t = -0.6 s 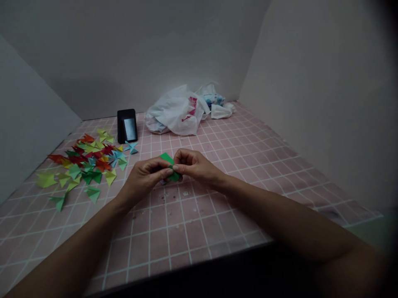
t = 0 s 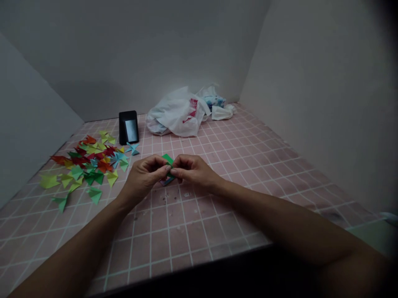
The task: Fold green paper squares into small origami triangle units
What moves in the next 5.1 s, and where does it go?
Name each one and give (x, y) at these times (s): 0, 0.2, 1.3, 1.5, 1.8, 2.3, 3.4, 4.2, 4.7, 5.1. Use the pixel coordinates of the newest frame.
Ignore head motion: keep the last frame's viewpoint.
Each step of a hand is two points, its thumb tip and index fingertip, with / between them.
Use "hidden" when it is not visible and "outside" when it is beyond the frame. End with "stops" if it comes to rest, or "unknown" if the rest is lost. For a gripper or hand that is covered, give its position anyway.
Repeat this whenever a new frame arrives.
left hand: (172, 168)/(169, 169) (174, 168)/(170, 169) (166, 159)/(163, 164) (168, 161)/(165, 164) (172, 164)/(170, 166) (171, 165)/(171, 168) (172, 166)/(167, 166) (173, 168)/(169, 164) (172, 168)/(166, 160) (170, 163)/(170, 162)
right hand: (168, 172)/(174, 173) (170, 172)/(175, 174) (173, 162)/(177, 167) (171, 169)/(176, 170) (174, 168)/(178, 171) (175, 168)/(180, 173) (172, 162)/(177, 165) (173, 166)/(177, 163) (178, 167)/(179, 168) (180, 166)/(179, 173)

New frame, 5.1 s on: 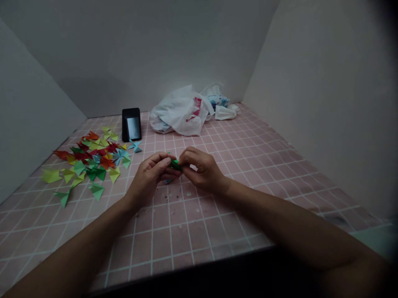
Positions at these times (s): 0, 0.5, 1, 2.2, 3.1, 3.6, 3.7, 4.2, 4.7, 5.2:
left hand: (174, 161)/(173, 160) (173, 165)/(171, 165) (176, 164)/(170, 166) stops
right hand: (184, 164)/(183, 171) (181, 166)/(180, 173) (180, 166)/(177, 174) (177, 168)/(180, 170) (175, 164)/(181, 168) (176, 167)/(181, 169) (176, 166)/(181, 169) (178, 164)/(181, 168) stops

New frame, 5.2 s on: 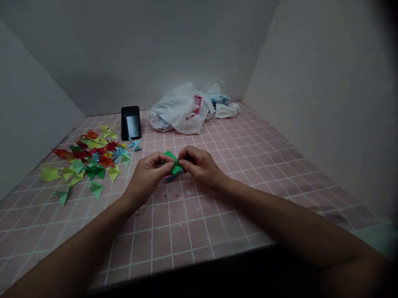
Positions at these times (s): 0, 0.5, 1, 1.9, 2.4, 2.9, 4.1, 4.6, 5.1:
right hand: (179, 162)/(180, 164) (174, 165)/(173, 169) (179, 163)/(181, 165) (178, 161)/(185, 164) (178, 162)/(182, 166) stops

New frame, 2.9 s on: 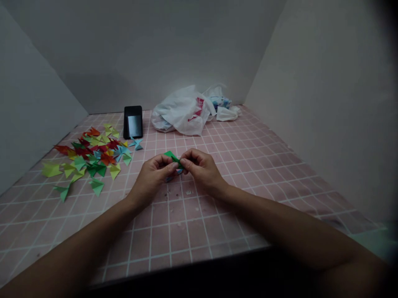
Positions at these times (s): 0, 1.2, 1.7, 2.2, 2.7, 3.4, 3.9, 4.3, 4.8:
right hand: (179, 160)/(181, 164) (178, 165)/(181, 168) (178, 166)/(181, 168) (181, 164)/(182, 167) (179, 163)/(183, 167) (180, 161)/(184, 163) (180, 163)/(184, 164) (178, 163)/(185, 161) (178, 164)/(185, 156)

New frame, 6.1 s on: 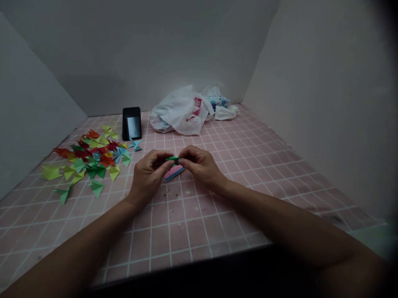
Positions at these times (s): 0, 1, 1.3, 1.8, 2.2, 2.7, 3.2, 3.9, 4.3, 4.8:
small folded green paper: (174, 159) (176, 161) (176, 161) (175, 162) (176, 164) (175, 164) (178, 168) (176, 164) (176, 165) (178, 160)
left hand: (175, 161)/(172, 159) (174, 160)/(170, 164) (174, 161)/(172, 167) (173, 157)/(172, 161) (175, 162)/(173, 163) (176, 163)/(173, 165) (176, 163)/(175, 163) (175, 161)/(173, 163) (174, 163)/(171, 171) (176, 161)/(172, 171)

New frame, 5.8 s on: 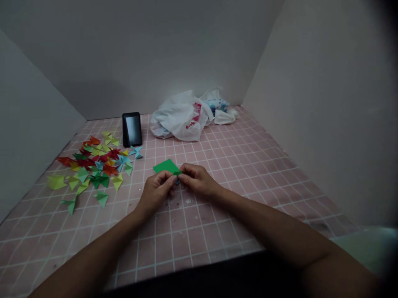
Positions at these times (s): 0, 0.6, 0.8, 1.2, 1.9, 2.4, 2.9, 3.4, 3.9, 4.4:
small folded green paper: (177, 175) (179, 176) (178, 175) (165, 162) (180, 161) (169, 137) (161, 122) (157, 137) (165, 126) (170, 129)
left hand: (179, 177)/(174, 185) (176, 179)/(173, 188) (176, 179)/(172, 188) (167, 165)/(164, 175) (180, 164)/(173, 172) (170, 133)/(168, 141) (162, 120)/(161, 125) (158, 124)/(157, 136) (168, 129)/(164, 137) (171, 131)/(166, 140)
right hand: (178, 177)/(182, 180) (181, 176)/(184, 180) (182, 173)/(185, 178) (189, 159)/(190, 166) (177, 148)/(180, 161) (169, 136)/(176, 144) (160, 123)/(170, 133) (155, 134)/(165, 145) (162, 123)/(172, 137) (167, 113)/(174, 133)

